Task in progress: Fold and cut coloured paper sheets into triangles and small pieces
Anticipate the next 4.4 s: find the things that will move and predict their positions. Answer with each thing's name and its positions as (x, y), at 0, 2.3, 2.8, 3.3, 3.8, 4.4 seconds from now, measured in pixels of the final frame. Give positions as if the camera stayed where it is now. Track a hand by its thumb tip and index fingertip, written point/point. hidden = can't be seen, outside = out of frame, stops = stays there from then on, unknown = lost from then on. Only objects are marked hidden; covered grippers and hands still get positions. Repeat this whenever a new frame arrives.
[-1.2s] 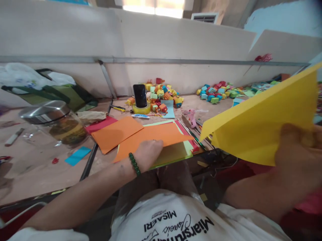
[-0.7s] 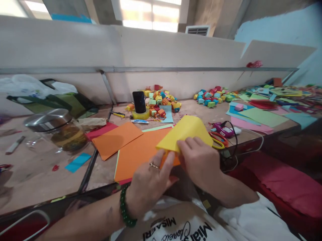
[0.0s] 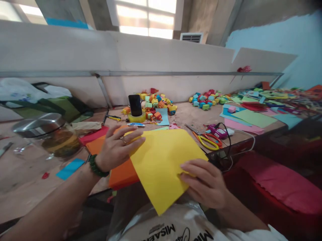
yellow paper sheet: (162, 163) (155, 162) (152, 152) (153, 148) stops
left hand: (133, 145)/(145, 143) (141, 182)/(152, 176) (143, 172)/(149, 172) (135, 150)/(129, 154) (142, 145)/(133, 135) (142, 136)/(135, 131)
right hand: (186, 173)/(179, 178) (181, 131)/(183, 124) (179, 164)/(173, 158) (168, 145)/(174, 145) stops

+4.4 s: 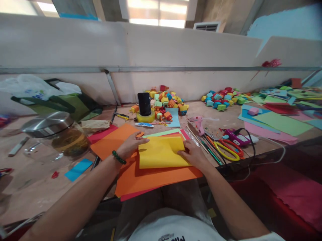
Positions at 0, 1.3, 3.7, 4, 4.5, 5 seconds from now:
yellow paper sheet: (162, 152) (171, 146) (157, 173) (162, 157) (161, 155) (161, 154)
left hand: (151, 140)/(144, 132) (154, 142)/(154, 142) (135, 176)/(125, 152) (143, 171)/(141, 179) (144, 159)/(138, 156) (147, 147)/(141, 142)
right hand: (179, 150)/(185, 152) (188, 140)/(192, 133) (183, 181)/(177, 174) (183, 166)/(179, 166) (180, 156)/(183, 153) (181, 157)/(179, 147)

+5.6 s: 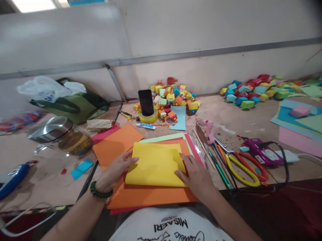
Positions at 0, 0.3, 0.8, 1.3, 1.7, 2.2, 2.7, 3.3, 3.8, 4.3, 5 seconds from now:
yellow paper sheet: (156, 164) (157, 161) (160, 151) (158, 154) (158, 154) (157, 156) (160, 156) (157, 156) (159, 158) (160, 161) (160, 163)
left hand: (142, 159)/(142, 153) (146, 152)/(144, 153) (144, 146)/(145, 143) (142, 146)/(140, 145) (139, 144)/(138, 146) (139, 143)/(136, 148) (139, 145)/(138, 150) (138, 144)/(135, 149) (140, 146)/(138, 150) (141, 153)/(136, 157) (141, 152)/(137, 157)
right hand: (179, 168)/(176, 155) (180, 165)/(183, 149) (183, 147)/(184, 144) (181, 145)/(182, 146) (180, 147)/(182, 145) (180, 146)/(181, 145) (184, 147)/(186, 145) (181, 144)/(184, 144) (182, 145)/(186, 145) (181, 150)/(182, 150) (183, 152)/(185, 139)

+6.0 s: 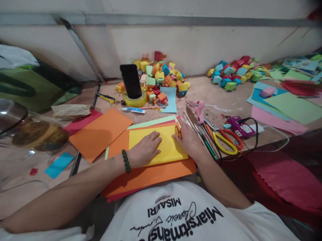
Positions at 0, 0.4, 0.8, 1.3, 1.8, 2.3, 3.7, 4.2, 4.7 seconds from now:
left hand: (160, 149)/(162, 143) (166, 162)/(163, 138) (168, 170)/(163, 136) (168, 175)/(164, 136) (168, 172)/(164, 137) (150, 198)/(150, 167) (135, 195)/(134, 177) (128, 191)/(131, 176) (125, 187)/(130, 174)
right hand: (175, 134)/(177, 120) (174, 148)/(168, 150) unknown

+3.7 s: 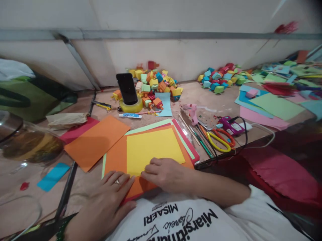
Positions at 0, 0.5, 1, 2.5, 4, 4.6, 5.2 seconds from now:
green utility knife: (203, 145) (203, 145) (202, 140) (196, 139) (199, 161) (197, 164) (191, 167)
left hand: (136, 200)/(134, 182) (128, 197)/(131, 181) (125, 193)/(129, 179) (155, 147)/(150, 136) (170, 163)/(172, 141) (171, 162)/(172, 141) unknown
right hand: (151, 179)/(150, 181) (182, 166)/(176, 167) (207, 146)/(205, 144) (206, 144)/(203, 144) (207, 163)/(202, 162) (206, 166)/(201, 164) (201, 169)/(196, 168)

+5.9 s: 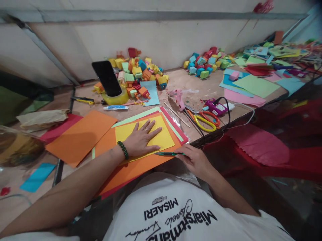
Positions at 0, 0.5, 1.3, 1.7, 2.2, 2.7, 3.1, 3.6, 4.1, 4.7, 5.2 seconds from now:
yellow paper sheet: (145, 138) (145, 140) (145, 140) (145, 141) (146, 140) (145, 142) (145, 140) (135, 137) (136, 140) (138, 137) (137, 137)
green utility knife: (169, 154) (168, 156) (149, 163) (126, 177) (176, 120) (179, 123) (182, 126) stops
left hand: (161, 146)/(162, 127) (140, 145)/(145, 131) unknown
right hand: (179, 154)/(175, 155) (176, 156)/(173, 156) (158, 162)/(156, 163) (148, 171)/(144, 170) (183, 126)/(180, 125) (158, 137)/(154, 119) (155, 123)/(156, 111) (163, 140)/(155, 148) (160, 149)/(152, 152) (160, 130)/(164, 133) (160, 130)/(161, 120)

